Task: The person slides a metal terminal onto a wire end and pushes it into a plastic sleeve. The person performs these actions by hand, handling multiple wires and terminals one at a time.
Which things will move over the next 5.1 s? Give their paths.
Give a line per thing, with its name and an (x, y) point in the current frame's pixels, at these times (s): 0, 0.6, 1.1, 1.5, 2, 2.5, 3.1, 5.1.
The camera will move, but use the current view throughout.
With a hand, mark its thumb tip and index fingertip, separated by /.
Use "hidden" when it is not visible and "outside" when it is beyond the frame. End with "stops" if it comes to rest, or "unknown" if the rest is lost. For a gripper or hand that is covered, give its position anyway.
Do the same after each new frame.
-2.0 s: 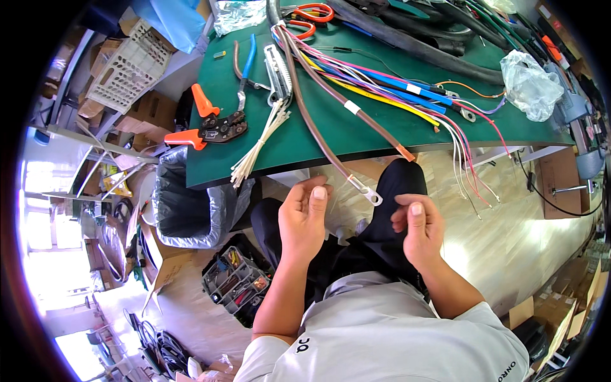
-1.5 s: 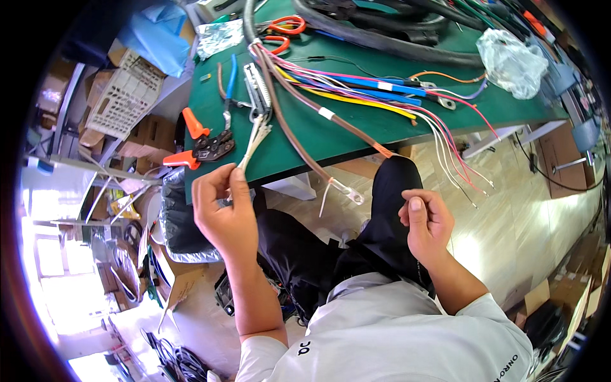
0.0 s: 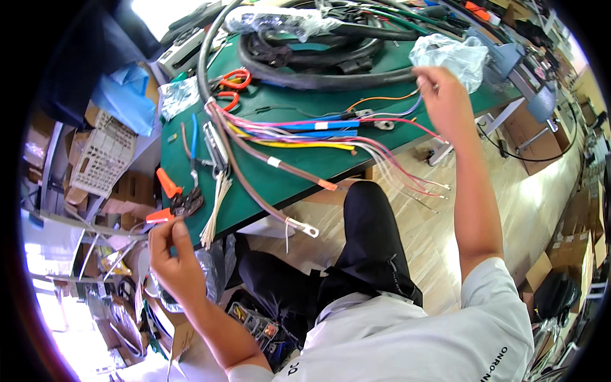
brown cable with white label: (274, 162) (274, 162) (274, 162) (274, 162) (274, 162) (274, 162) (269, 159) (240, 144)
translucent plastic bag: (453, 59) (447, 61) (449, 67) (450, 70) (461, 77) (464, 75) stops
left hand: (176, 225)/(178, 224) (177, 261)/(182, 262) (195, 255)/(198, 256) (199, 266)/(202, 267) (207, 255)/(210, 258) (217, 265)/(218, 267) (308, 192)/(314, 173) (296, 175)/(301, 165)
right hand: (426, 77)/(421, 70) (464, 35)/(472, 39) (450, 37)/(450, 28) (452, 59)/(456, 60) (460, 79)/(461, 78) (453, 70)/(452, 65) (465, 111)/(457, 111) (309, 181)/(315, 172)

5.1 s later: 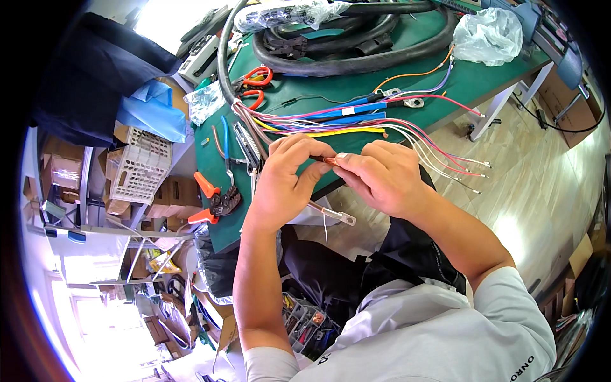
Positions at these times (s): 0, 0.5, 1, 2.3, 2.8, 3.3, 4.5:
silver ring terminal: hidden hidden hidden (356, 139) (355, 140) (356, 144) (369, 162)
left hand: (326, 165)/(330, 155) (336, 165)/(335, 157) (334, 158)/(333, 152) (338, 150)/(334, 148) (338, 151)/(332, 149) (340, 151)/(334, 145) (351, 160)/(344, 155)
right hand: (339, 171)/(343, 161) (354, 168)/(357, 156) (383, 157)/(378, 162) (364, 117)/(355, 122) (360, 119)/(354, 123) (362, 129)/(356, 130) (375, 165)/(370, 153)

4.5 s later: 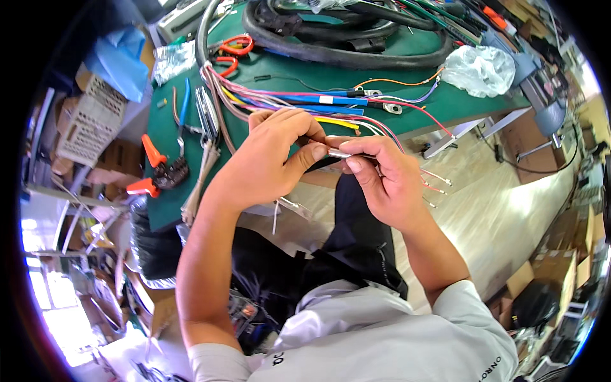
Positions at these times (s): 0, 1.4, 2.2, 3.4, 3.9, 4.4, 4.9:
brown cable with white label: (244, 117) (251, 131) stops
silver ring terminal: (342, 155) (347, 172) (355, 149) (357, 160) (358, 145) (372, 166) (356, 177)
left hand: (322, 149)/(314, 143) (317, 172)/(316, 168) (302, 171)/(321, 151) (304, 164)/(320, 163) (302, 156)/(323, 151) (305, 161)/(322, 156) (318, 168)/(321, 167)
right hand: (348, 159)/(346, 146) (349, 177)/(346, 167) (335, 180)/(336, 159) (332, 173)/(338, 168) (325, 180)/(336, 154) (352, 183)/(352, 174) (360, 184)/(355, 165)

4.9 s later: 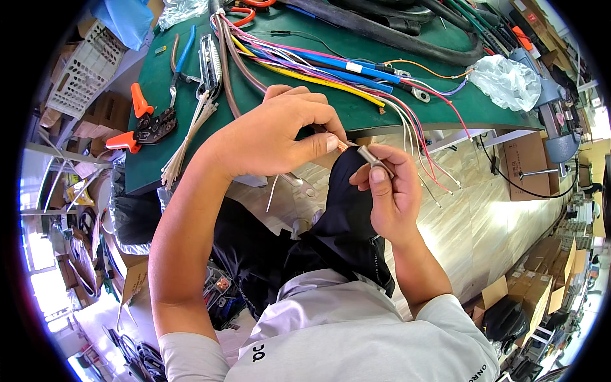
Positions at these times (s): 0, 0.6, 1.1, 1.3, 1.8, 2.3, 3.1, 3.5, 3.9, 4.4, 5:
silver ring terminal: (371, 159) (358, 154) stops
left hand: (331, 142)/(333, 141) (334, 143)/(329, 142) (332, 145)/(330, 142) (332, 145)/(330, 142) (320, 151)/(331, 145) (325, 150)/(330, 145) (328, 149)/(331, 145) stops
right hand: (376, 168)/(372, 146) (367, 158)/(358, 146) (365, 156)/(357, 144) (363, 159)/(355, 147) stops

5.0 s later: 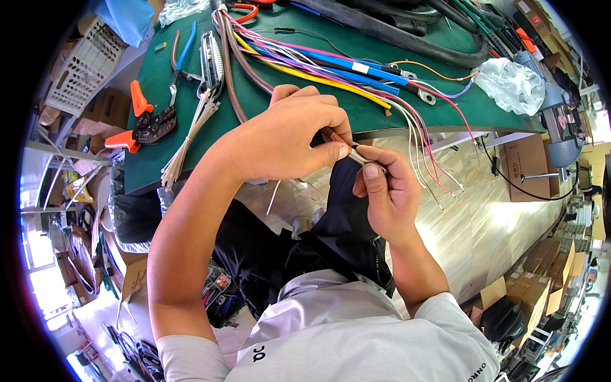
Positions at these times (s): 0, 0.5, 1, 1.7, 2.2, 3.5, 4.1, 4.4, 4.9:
brown cable with white label: (267, 88) (268, 88) (268, 88) (269, 90) (269, 89) (267, 85) (276, 82) (279, 78) (283, 76)
silver ring terminal: (364, 159) (362, 161) (363, 160) (368, 164) (370, 162) (365, 142) (354, 138) (355, 139) (347, 146)
left hand: (336, 153)/(337, 144) (337, 153)/(337, 145) (336, 149)/(337, 144) (338, 146)/(338, 143) (341, 147)/(340, 143) (332, 144)/(336, 140) (326, 143)/(331, 141) (325, 144)/(333, 139) (318, 148)/(329, 141)
right hand: (367, 166)/(359, 150) (362, 168)/(359, 152) (364, 166)/(360, 152) (356, 172)/(362, 151) (359, 169)/(364, 146) (344, 155)/(354, 149) (339, 159)/(347, 149) (341, 160)/(348, 149) (341, 168)/(348, 158)

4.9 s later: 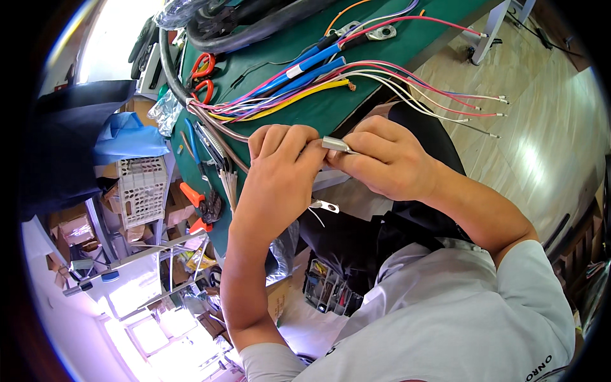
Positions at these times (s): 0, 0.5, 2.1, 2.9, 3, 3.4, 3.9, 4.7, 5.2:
brown cable with white label: (243, 138) (221, 139) (202, 148) (204, 147) (204, 146) (206, 146) (209, 145) (214, 144) (215, 145)
silver ring terminal: (337, 145) (345, 143) (272, 129) (275, 129) (276, 130) (273, 131) (274, 130) (281, 125) (282, 125)
left hand: (318, 161)/(321, 151) (296, 153)/(293, 146) (260, 129)/(253, 122) (265, 130)/(259, 119) (266, 129)/(259, 118) (267, 131)/(261, 117) (273, 131)/(265, 117) (280, 129)/(272, 117) (279, 130)/(272, 111)
right hand: (346, 166)/(341, 157) (366, 165)/(352, 147) (281, 120)/(268, 125) (281, 111)/(272, 123) (282, 112)/(275, 123) (279, 114)/(278, 124) (276, 114)/(281, 124) (286, 111)/(290, 119) (284, 109)/(287, 121)

